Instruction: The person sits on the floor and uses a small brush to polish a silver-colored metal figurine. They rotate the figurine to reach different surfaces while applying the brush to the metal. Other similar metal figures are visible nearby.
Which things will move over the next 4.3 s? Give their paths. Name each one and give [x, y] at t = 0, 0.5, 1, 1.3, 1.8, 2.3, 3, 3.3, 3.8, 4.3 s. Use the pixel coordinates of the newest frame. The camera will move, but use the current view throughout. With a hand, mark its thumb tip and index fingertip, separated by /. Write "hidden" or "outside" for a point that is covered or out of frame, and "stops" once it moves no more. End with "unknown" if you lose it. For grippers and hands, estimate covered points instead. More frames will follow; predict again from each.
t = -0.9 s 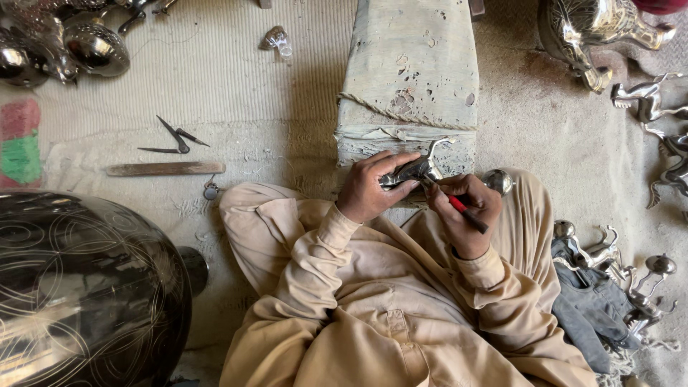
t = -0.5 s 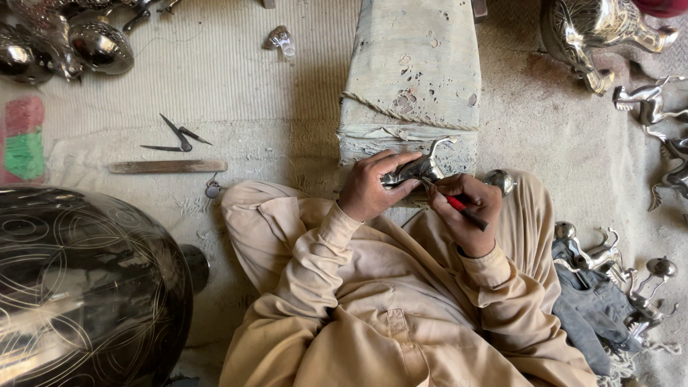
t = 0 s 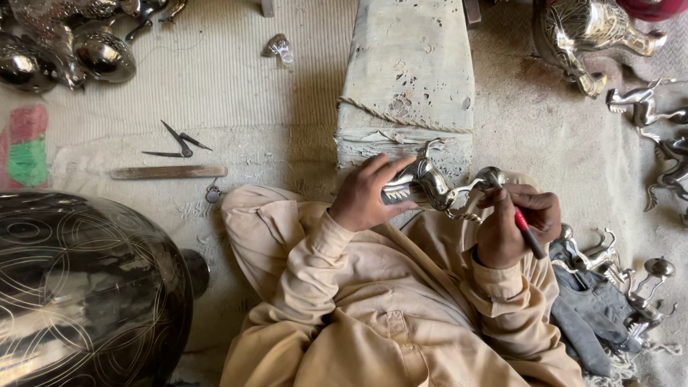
silver horse figurine with ball: [434, 187] [407, 141] [432, 168] [432, 172] [424, 175] [424, 173] stops
red and black handled tool: [523, 226] [543, 237] [495, 206] [500, 190] [482, 188] [477, 176] [480, 189] [478, 199] [493, 185] [489, 190]
left hand: [412, 206]/[409, 157] [384, 175]/[397, 174] [434, 223]/[426, 206] [426, 192]/[431, 158] [432, 190]/[427, 163] [432, 190]/[428, 162] [432, 187]/[428, 161] stops
right hand: [507, 188]/[514, 200] [530, 199]/[536, 212] [469, 182]/[476, 186] [478, 180]/[485, 175] [461, 182]/[465, 176] [456, 173]/[464, 166] [457, 183]/[462, 175] [458, 189]/[463, 184] [472, 177]/[479, 174] [468, 181]/[476, 179]

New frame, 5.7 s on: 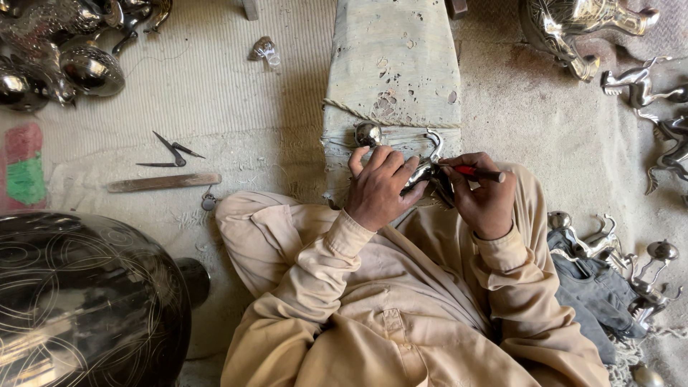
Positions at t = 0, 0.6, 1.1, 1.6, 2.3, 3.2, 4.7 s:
red and black handled tool: [471, 172] [473, 174] [475, 176] [476, 182] [482, 182] [481, 188] [518, 172]
right hand: [449, 168]/[454, 164] [450, 173]/[453, 166] [452, 174]/[457, 168] [452, 177]/[457, 172] [460, 174]/[467, 170] [458, 178]/[467, 174] [505, 163]/[503, 160]

